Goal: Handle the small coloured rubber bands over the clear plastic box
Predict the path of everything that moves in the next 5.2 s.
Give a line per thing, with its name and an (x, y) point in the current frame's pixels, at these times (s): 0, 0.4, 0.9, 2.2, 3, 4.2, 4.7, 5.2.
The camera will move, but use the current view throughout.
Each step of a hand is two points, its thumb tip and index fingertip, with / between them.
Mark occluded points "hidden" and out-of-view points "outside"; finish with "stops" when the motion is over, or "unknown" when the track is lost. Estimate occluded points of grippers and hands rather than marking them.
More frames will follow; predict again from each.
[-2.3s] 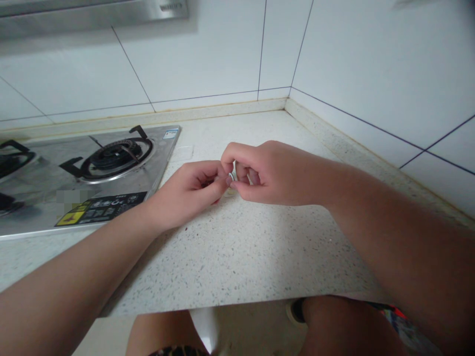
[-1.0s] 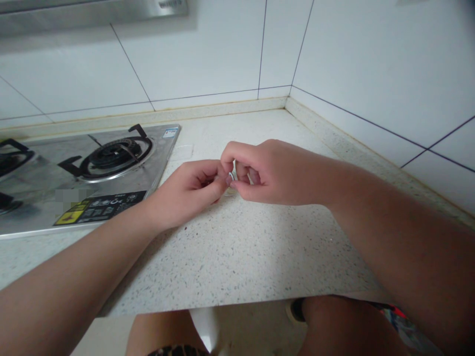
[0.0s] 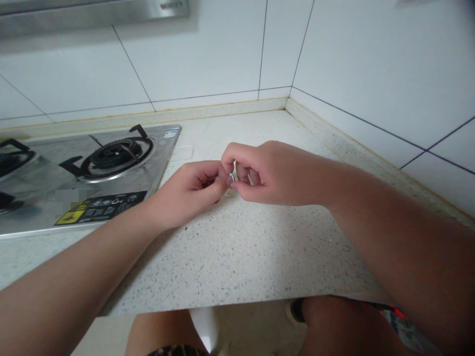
left hand: (228, 184)/(226, 196) (228, 184)/(225, 196) (229, 182)/(225, 196) (229, 173)/(228, 183) (216, 170)/(214, 177) (210, 169)/(207, 177) stops
right hand: (242, 186)/(229, 179) (242, 186)/(229, 179) (240, 186)/(230, 179) (235, 175)/(237, 173) (243, 164)/(245, 164) (254, 166)/(253, 170) (249, 171)/(249, 175) (240, 162)/(240, 165)

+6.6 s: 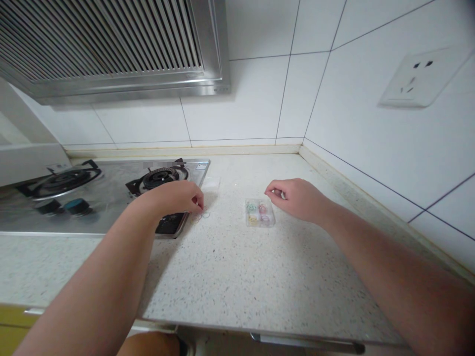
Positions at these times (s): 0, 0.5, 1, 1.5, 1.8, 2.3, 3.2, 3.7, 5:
thin greyish ring-shaped band: hidden hidden hidden hidden hidden (262, 185) (261, 196) (263, 197) (271, 188)
left hand: (200, 209)/(201, 210) (195, 215)/(197, 217) (199, 210)/(202, 212) (237, 212)/(239, 213) (246, 204)/(248, 205) (261, 188)/(262, 188) (259, 192)/(257, 193) (260, 196)/(259, 196) (260, 207)/(263, 210)
right hand: (270, 193)/(268, 196) (270, 199)/(268, 201) (270, 200)/(267, 202) (267, 202)/(264, 202) (266, 199)/(261, 199) (265, 191)/(268, 195) (263, 200)/(267, 198) (263, 201)/(268, 200) (268, 188)/(268, 191)

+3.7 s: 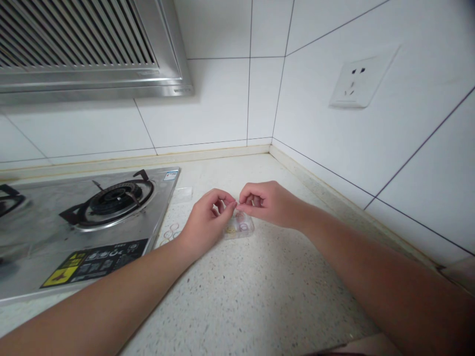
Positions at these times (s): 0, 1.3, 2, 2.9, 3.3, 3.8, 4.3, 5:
thin greyish ring-shaped band: (237, 205) (244, 195) (245, 196) (242, 196) (237, 198) (236, 195) (239, 197) (239, 197)
left hand: (234, 204)/(234, 205) (236, 216)/(239, 219) (236, 217)/(240, 220) (235, 219)/(240, 221) stops
right hand: (238, 211)/(242, 207) (241, 196)/(241, 199) (243, 197)/(240, 199) (242, 197)/(238, 199) (240, 198)/(238, 200) (239, 199)/(240, 201) (238, 203)/(241, 203) (238, 207)/(243, 204)

